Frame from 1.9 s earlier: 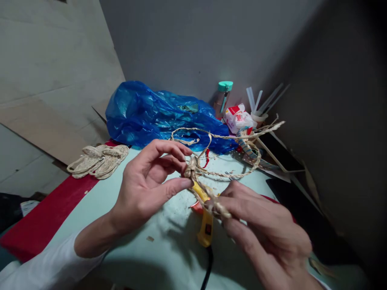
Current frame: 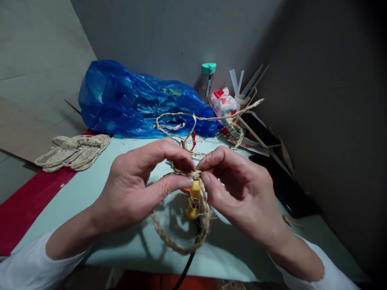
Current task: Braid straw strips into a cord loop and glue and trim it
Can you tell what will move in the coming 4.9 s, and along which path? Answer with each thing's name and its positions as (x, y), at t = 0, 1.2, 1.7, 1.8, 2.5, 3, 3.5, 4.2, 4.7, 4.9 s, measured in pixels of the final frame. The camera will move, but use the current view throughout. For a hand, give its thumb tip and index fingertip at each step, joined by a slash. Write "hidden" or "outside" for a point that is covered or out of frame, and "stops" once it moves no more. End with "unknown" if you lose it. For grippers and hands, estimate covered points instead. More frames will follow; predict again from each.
short braided straw cord: (184, 217) (196, 168) (203, 169) (203, 182) (203, 168) (187, 178) (188, 176) (190, 182) (164, 192) (75, 212)
left hand: (192, 178)/(197, 171) (168, 162)/(173, 157) (186, 179)/(186, 181) (189, 177)/(190, 171) (123, 126)/(138, 142) (75, 127)/(100, 167) (123, 157)/(134, 158) (143, 197)/(134, 217) (28, 239)/(30, 259) outside
right hand: (201, 180)/(203, 180) (212, 150)/(214, 153) (223, 145)/(220, 149) (218, 150)/(217, 150) (291, 113)/(283, 124) (292, 114)/(281, 129) (274, 123)/(272, 128) (273, 126)/(274, 125) (292, 118)/(311, 120) (324, 113)/(350, 127)

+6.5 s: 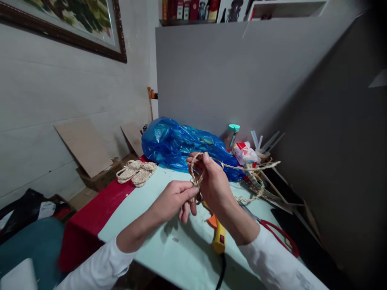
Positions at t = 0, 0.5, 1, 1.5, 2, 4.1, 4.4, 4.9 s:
short braided straw cord: (196, 169) (194, 149) (184, 150) hidden hidden hidden hidden hidden
left hand: (198, 186)/(193, 201) (192, 169)/(191, 175) (180, 151)/(178, 146) (184, 137)/(183, 138) (184, 154)/(185, 157) unknown
right hand: (203, 152)/(193, 158) (192, 153)/(194, 161) (186, 158)/(187, 156) (180, 158)/(182, 154) (183, 161)/(184, 159) (209, 230)/(216, 235) (219, 223)/(226, 238) (223, 221)/(226, 232)

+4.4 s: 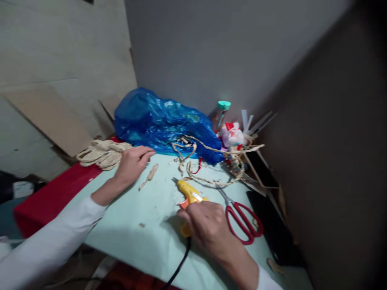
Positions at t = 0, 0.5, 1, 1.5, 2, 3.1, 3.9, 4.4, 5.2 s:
small woven straw sole piece: (151, 174) (152, 173) (162, 167) (164, 165) (164, 165) (163, 169) (169, 173) (172, 178) (174, 178)
left hand: (151, 153)/(154, 155) (152, 173)/(148, 178) (159, 171)/(156, 173) (163, 164)/(165, 163) (166, 170)/(169, 169) (170, 177)/(167, 180) (171, 180)/(172, 182) (174, 187)/(171, 193) (176, 188)/(172, 199)
right hand: (182, 213)/(190, 227) (190, 208)/(192, 219) (191, 212)/(192, 224) (170, 186)/(166, 182) (169, 182)/(165, 197) (170, 188)/(168, 200) (182, 189)/(174, 187) (180, 187)/(177, 185) (179, 188)/(176, 189)

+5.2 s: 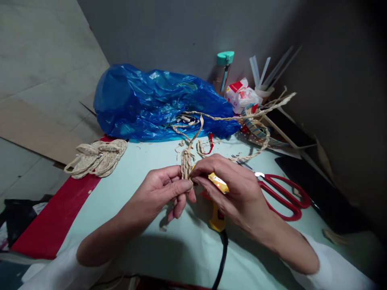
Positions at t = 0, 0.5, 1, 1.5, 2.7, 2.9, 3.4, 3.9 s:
small woven straw sole piece: (187, 165) (186, 168) (189, 170) (187, 169) (197, 170) (197, 169) (202, 165) (200, 170)
left hand: (195, 180)/(193, 195) (188, 181)/(182, 195) (191, 181)/(186, 193) (192, 181)/(188, 196) (186, 167)/(190, 189) (186, 169)/(188, 187) (192, 180)/(191, 177) (191, 182)/(191, 183)
right hand: (199, 180)/(195, 182) (195, 177)/(190, 181) (196, 178)/(192, 180) (196, 178)/(195, 183) (196, 175)/(202, 175) (197, 173)/(200, 173) (199, 171)/(200, 169) (202, 171)/(198, 157)

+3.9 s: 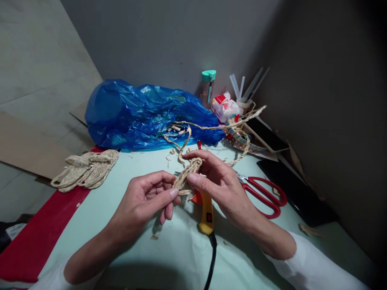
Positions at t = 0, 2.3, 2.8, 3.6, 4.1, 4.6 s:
small woven straw sole piece: (186, 175) (166, 174) (171, 182) (168, 177) (168, 162) (158, 159)
left hand: (179, 187)/(179, 188) (167, 170)/(167, 177) (173, 174)/(175, 183) (174, 168)/(170, 178) (170, 156)/(168, 166) (161, 150)/(163, 158)

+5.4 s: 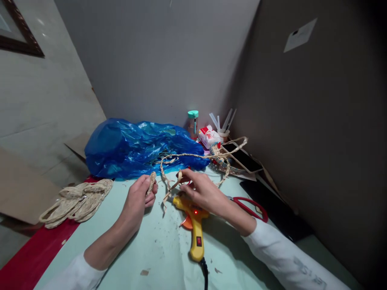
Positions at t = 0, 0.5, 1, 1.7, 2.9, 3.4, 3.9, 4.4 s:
small woven straw sole piece: (151, 184) (153, 185) (152, 182) (162, 186) (165, 187) (160, 189) (173, 194) (183, 198)
long braided straw cord: (203, 157) (206, 158) (201, 156) (198, 166) (200, 169) (201, 169) (203, 173) (204, 174)
left hand: (155, 177)/(153, 185) (157, 178)/(154, 187) (157, 175)/(155, 184) (162, 183)/(162, 177) (169, 193)/(168, 185) (164, 189)/(164, 182) (172, 199)/(169, 181) (176, 200)/(177, 195)
right hand: (186, 184)/(180, 181) (207, 182)/(211, 186) (204, 163)/(205, 171) (181, 200)/(169, 193) (183, 207)/(172, 199) (183, 208)/(178, 213) (179, 193)/(179, 193) (186, 188)/(185, 195)

